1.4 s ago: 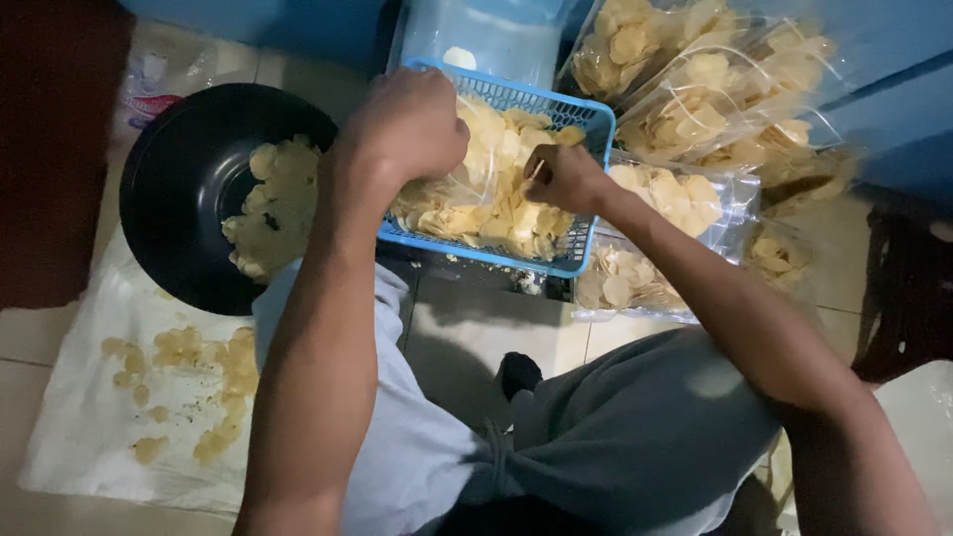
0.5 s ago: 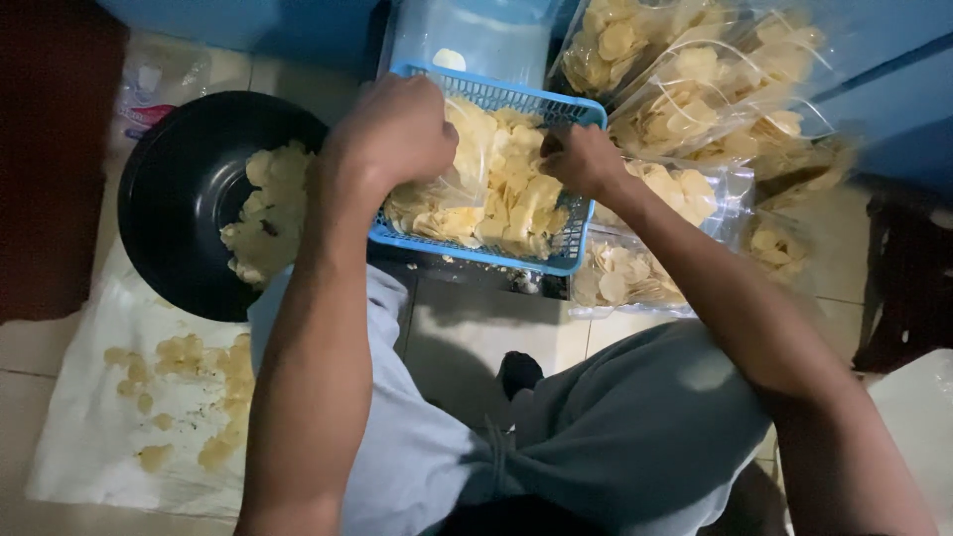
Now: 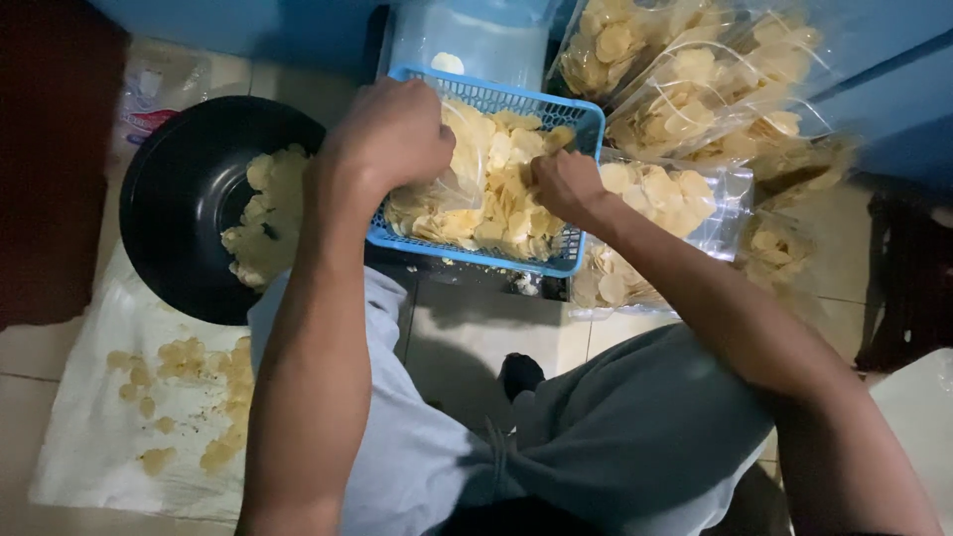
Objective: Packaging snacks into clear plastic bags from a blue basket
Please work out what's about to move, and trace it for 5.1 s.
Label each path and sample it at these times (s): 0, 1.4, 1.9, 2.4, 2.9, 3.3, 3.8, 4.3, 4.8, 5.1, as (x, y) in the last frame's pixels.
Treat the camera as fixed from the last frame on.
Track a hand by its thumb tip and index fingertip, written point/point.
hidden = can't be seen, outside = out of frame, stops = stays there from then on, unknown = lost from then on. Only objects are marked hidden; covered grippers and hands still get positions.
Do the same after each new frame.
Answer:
right hand: (540, 192)/(541, 187) (511, 95)/(490, 101) (511, 238)/(526, 194) (556, 184)/(539, 178) (536, 203)/(535, 208) (547, 186)/(538, 173) (561, 190)/(526, 175) (523, 199)/(510, 183) (516, 144)/(546, 151) (489, 127)/(518, 142)

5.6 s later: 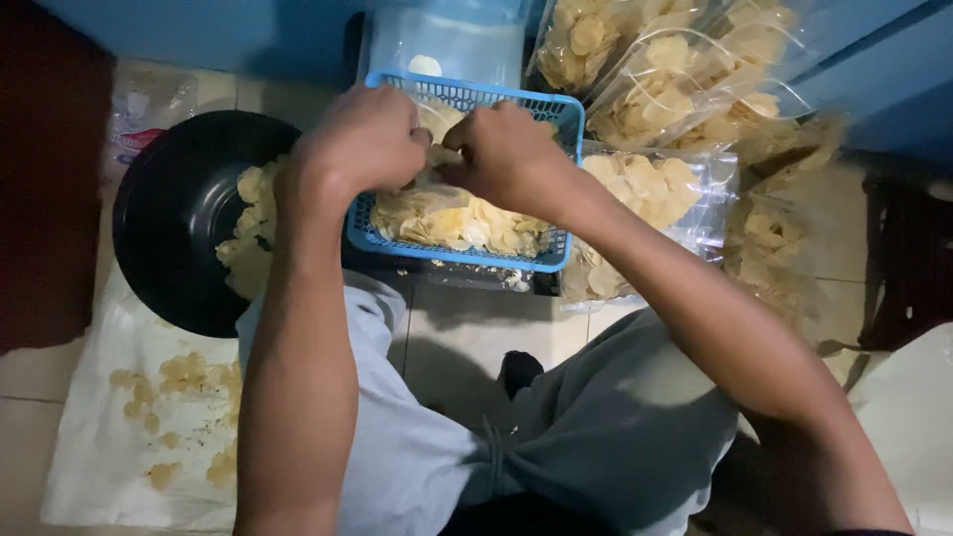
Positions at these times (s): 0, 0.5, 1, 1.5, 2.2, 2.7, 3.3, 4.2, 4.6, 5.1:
clear plastic zip bag of chips: (430, 167) (433, 165) (432, 154) (427, 160) (429, 162) (428, 161) (428, 161) (431, 165) (427, 161) (416, 145)
left hand: (417, 135)/(385, 162) (419, 138)/(397, 160) (421, 126)/(393, 130) (408, 132)/(375, 150) (416, 131)/(392, 137) (409, 132)/(375, 151) (411, 132)/(385, 139) (408, 138)/(395, 154) (417, 134)/(391, 147) (409, 71)/(369, 111)
right hand: (440, 172)/(461, 176) (437, 136)/(481, 149) (487, 85)/(479, 108) (524, 190)/(531, 187) (535, 185)/(526, 190) (528, 223)/(527, 211) (532, 194)/(522, 181) (453, 136)/(436, 101) (458, 187)/(433, 178) (522, 126)/(510, 127)

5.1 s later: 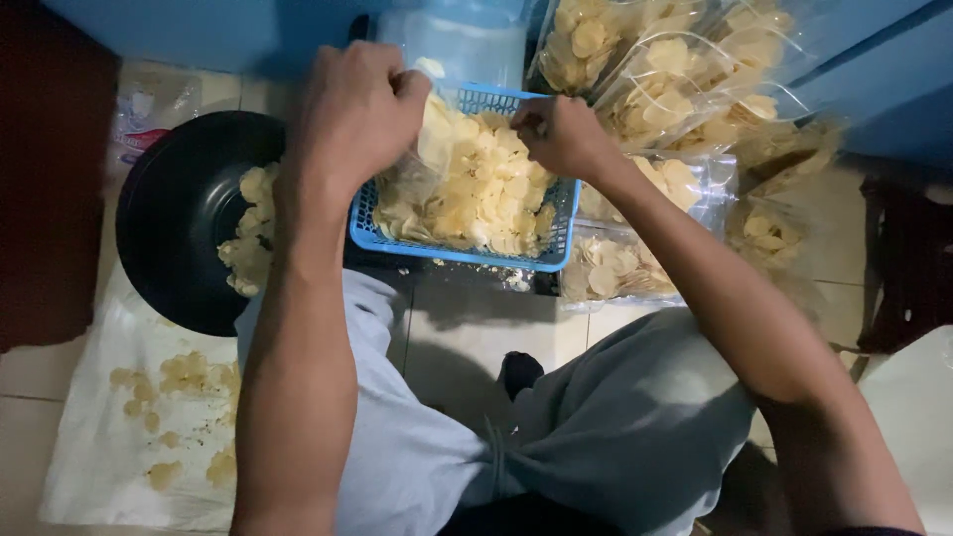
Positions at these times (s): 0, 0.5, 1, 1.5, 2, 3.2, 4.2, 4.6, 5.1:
clear plastic zip bag of chips: (420, 143) (420, 119) (423, 135) (417, 135) (426, 151) stops
left hand: (413, 70)/(373, 109) (382, 47)/(373, 95) (388, 61)/(368, 103) (382, 65)/(360, 112) (410, 110)/(377, 142) (420, 112)/(386, 143) (417, 111)/(387, 141) (415, 109)/(386, 137) (417, 112)/(389, 129)
right hand: (524, 126)/(511, 128) (457, 247)/(425, 175) (460, 196)/(449, 178) (522, 149)/(506, 131) (513, 172)/(529, 173) (537, 126)/(536, 134) (527, 152)/(503, 124) (534, 150)/(535, 166) (529, 150)/(535, 154)

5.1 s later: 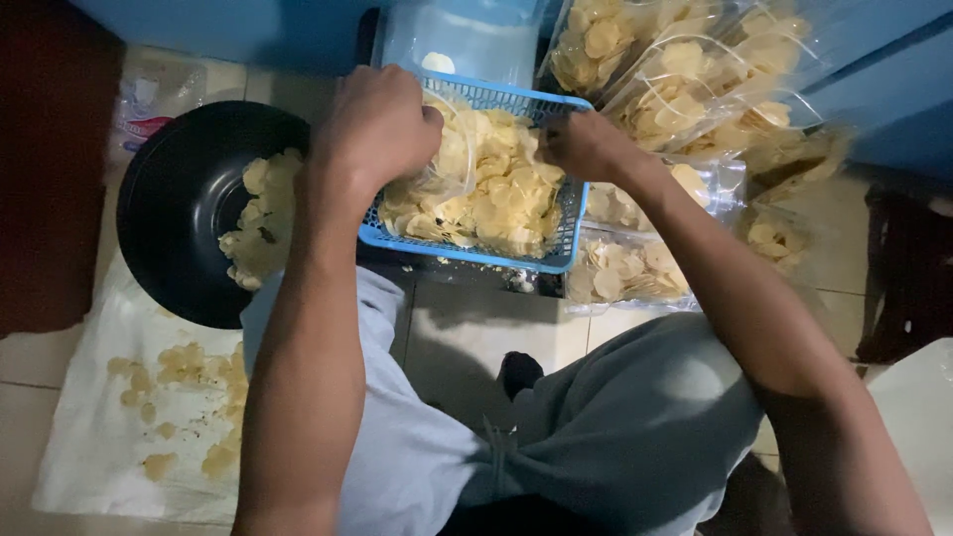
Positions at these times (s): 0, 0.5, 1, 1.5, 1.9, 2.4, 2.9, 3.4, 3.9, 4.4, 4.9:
left hand: (429, 109)/(400, 125) (427, 106)/(395, 140) (436, 115)/(412, 137) (436, 127)/(415, 147) (428, 138)/(414, 146) (436, 123)/(419, 130) (421, 114)/(403, 138) (418, 118)/(399, 146) (433, 138)/(405, 166) (437, 127)/(414, 151) (438, 128)/(418, 158)
right hand: (539, 150)/(545, 155) (528, 148)/(524, 152) (514, 82)/(502, 86) (466, 129)/(454, 117) (456, 100)/(466, 93) (461, 65)/(458, 78) (500, 162)/(490, 176) (485, 182)/(498, 184) (467, 118)/(469, 95) (460, 178)/(457, 183) (458, 192)/(468, 168)

